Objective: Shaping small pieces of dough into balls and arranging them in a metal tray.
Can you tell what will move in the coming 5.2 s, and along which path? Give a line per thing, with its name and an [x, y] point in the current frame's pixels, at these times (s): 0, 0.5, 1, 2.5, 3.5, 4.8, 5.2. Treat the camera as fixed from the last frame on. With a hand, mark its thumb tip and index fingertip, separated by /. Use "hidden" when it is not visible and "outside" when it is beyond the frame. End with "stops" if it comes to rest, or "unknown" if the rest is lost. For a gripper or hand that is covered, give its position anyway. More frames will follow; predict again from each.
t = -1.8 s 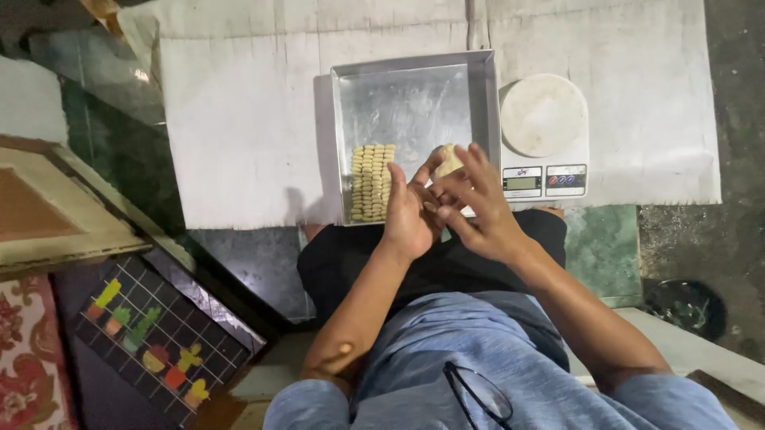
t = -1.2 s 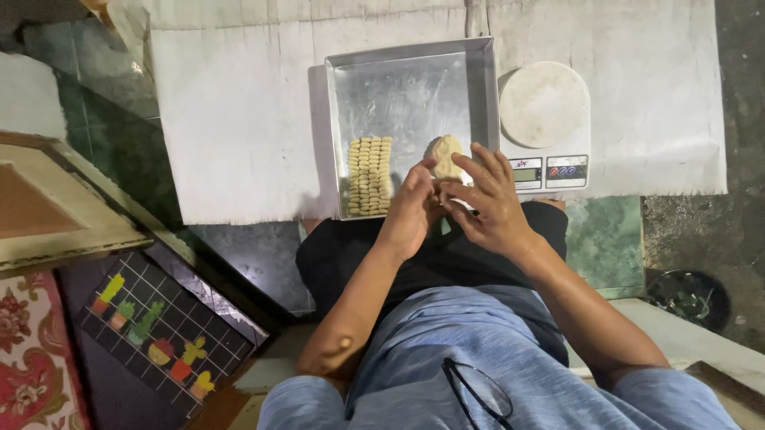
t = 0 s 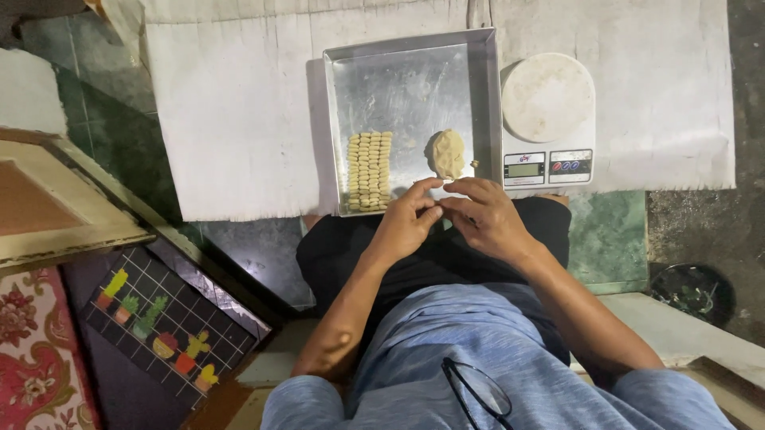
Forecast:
small pale dough piece: [438, 203] [461, 196] hidden hidden hidden hidden hidden
left hand: [441, 209]/[444, 183] [401, 195]/[398, 173] [366, 193]/[361, 179] [419, 180]/[414, 165] [455, 163]/[453, 155] [464, 180]/[463, 178] [461, 166]/[458, 181]
right hand: [450, 211]/[441, 206] [464, 195]/[461, 194] [435, 191]/[435, 191] [468, 178]/[468, 178] [463, 177]/[464, 177] [466, 179]/[465, 169] [457, 180]/[453, 177]

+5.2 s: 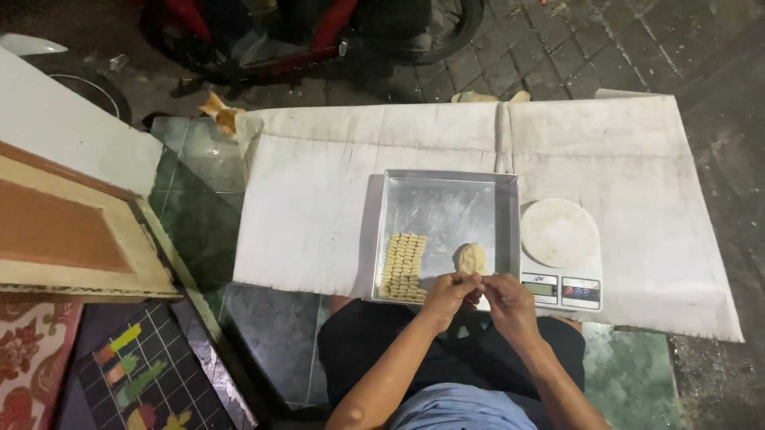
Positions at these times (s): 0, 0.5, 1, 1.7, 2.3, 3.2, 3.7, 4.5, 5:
small pale dough piece: [479, 279] [492, 278] [561, 239] hidden hidden [476, 282] [472, 286] [469, 282] hidden
left hand: [483, 273]/[480, 287] [481, 277]/[483, 274] [455, 270]/[461, 268] [451, 271]/[455, 270] [450, 270]/[454, 269] [455, 273]/[460, 272] [466, 278]/[470, 279] [473, 293]/[471, 270] [477, 291]/[469, 273]
right hand: [479, 284]/[476, 281] [497, 278]/[498, 272] [559, 239]/[563, 231] [560, 246]/[560, 242] [496, 270]/[494, 273] [479, 285]/[480, 280] [465, 296]/[475, 291] [476, 300]/[468, 284] [486, 280]/[482, 270]

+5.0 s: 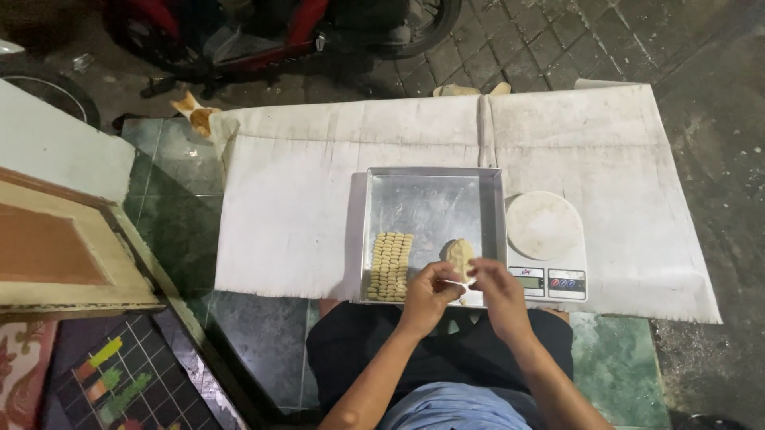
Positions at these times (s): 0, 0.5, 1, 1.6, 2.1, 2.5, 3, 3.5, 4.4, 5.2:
left hand: [466, 289]/[457, 270] [473, 277]/[476, 265] [488, 284]/[468, 236] [509, 342]/[494, 270] [516, 367]/[499, 276] [513, 370]/[501, 287] [513, 360]/[498, 270] [506, 352]/[499, 272] [508, 374]/[500, 279] [514, 372]/[507, 284]
right hand: [475, 277]/[470, 267] [468, 272]/[470, 250] [488, 266]/[460, 246] [510, 281]/[450, 272] [516, 275]/[464, 261] [497, 277]/[453, 265] [499, 285]/[436, 279] [501, 299]/[455, 270] [496, 296]/[460, 267] [490, 296]/[432, 288]

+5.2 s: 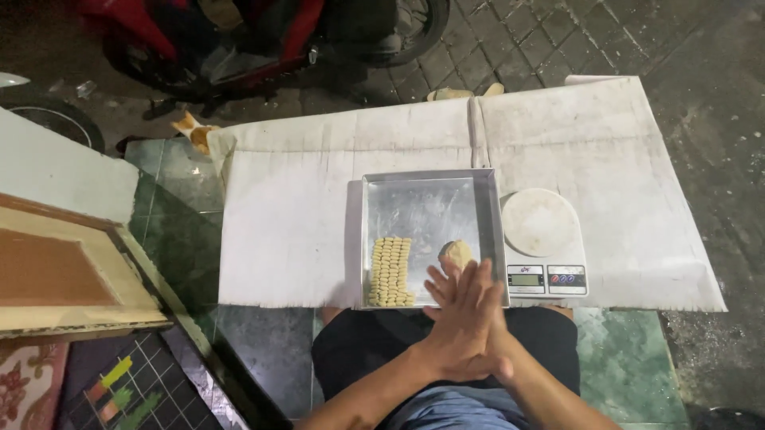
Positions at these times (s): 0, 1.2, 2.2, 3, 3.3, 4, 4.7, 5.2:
small pale dough piece: hidden hidden hidden [448, 288] [466, 276] [466, 285] [465, 294] [459, 304]
left hand: [508, 366]/[497, 279] [498, 334]/[481, 260] [457, 310]/[454, 248] [407, 253]/[456, 237] [463, 275]/[468, 272] [467, 296]/[470, 290] [463, 296]/[456, 269] [457, 295]/[450, 269]
right hand: [484, 293]/[428, 288] [485, 286]/[453, 268] [487, 289]/[476, 250] [447, 294]/[448, 277] [463, 278]/[466, 272] [461, 303]/[457, 290] [459, 300]/[456, 286] [464, 303]/[464, 284]

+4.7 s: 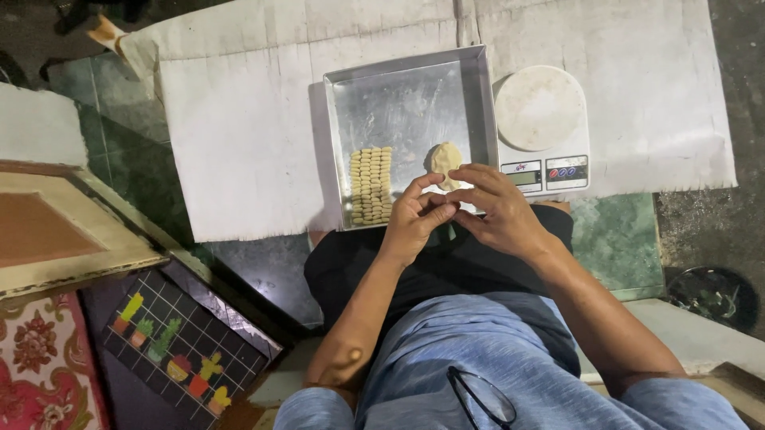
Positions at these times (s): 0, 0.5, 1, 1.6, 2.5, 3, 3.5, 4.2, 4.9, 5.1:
small pale dough piece: [455, 204] [449, 216] [454, 213] hidden hidden [392, 205] hidden hidden hidden hidden
small pale dough piece: hidden hidden hidden hidden hidden hidden hidden hidden [458, 186] [474, 182]
left hand: [453, 206]/[444, 177] [446, 205]/[438, 177] [454, 222]/[446, 189] [435, 231]/[436, 202] [370, 221]/[371, 210] [377, 217]/[377, 204] [448, 177]/[450, 165] [453, 169]/[453, 162] [462, 193]/[463, 178] [452, 186]/[450, 169]
right hand: [449, 211]/[445, 197] [454, 214]/[453, 194] [456, 219]/[448, 208] [444, 230]/[440, 227] [404, 203]/[401, 201] [439, 189]/[432, 183] [468, 190]/[465, 187] [460, 195]/[465, 196] [464, 199]/[460, 191] [477, 185]/[477, 181]

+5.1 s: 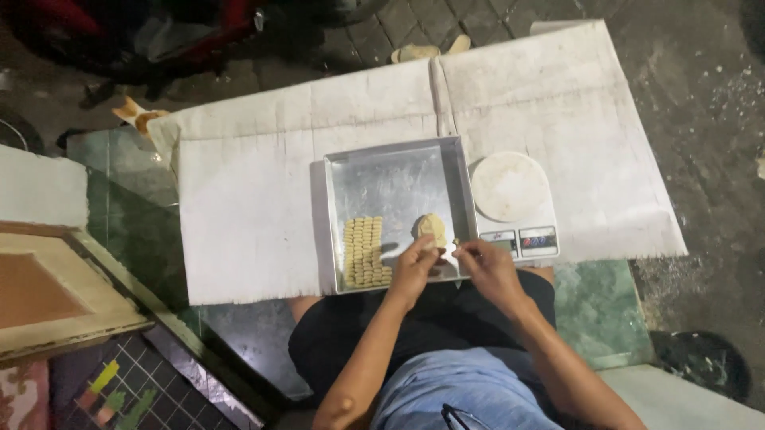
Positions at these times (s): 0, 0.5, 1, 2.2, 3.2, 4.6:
small pale dough piece: [457, 251] [515, 207] [519, 194] [451, 250] [438, 260] hidden
left hand: [437, 254]/[435, 238] [426, 255]/[425, 245] [417, 259]/[416, 250] [423, 260]/[424, 251] [431, 265]/[437, 260] [420, 256]/[432, 247]
right hand: [459, 253]/[459, 250] [509, 209]/[509, 197] [539, 207]/[541, 200] [458, 255]/[451, 245] [445, 264]/[440, 261] [428, 272]/[424, 266]

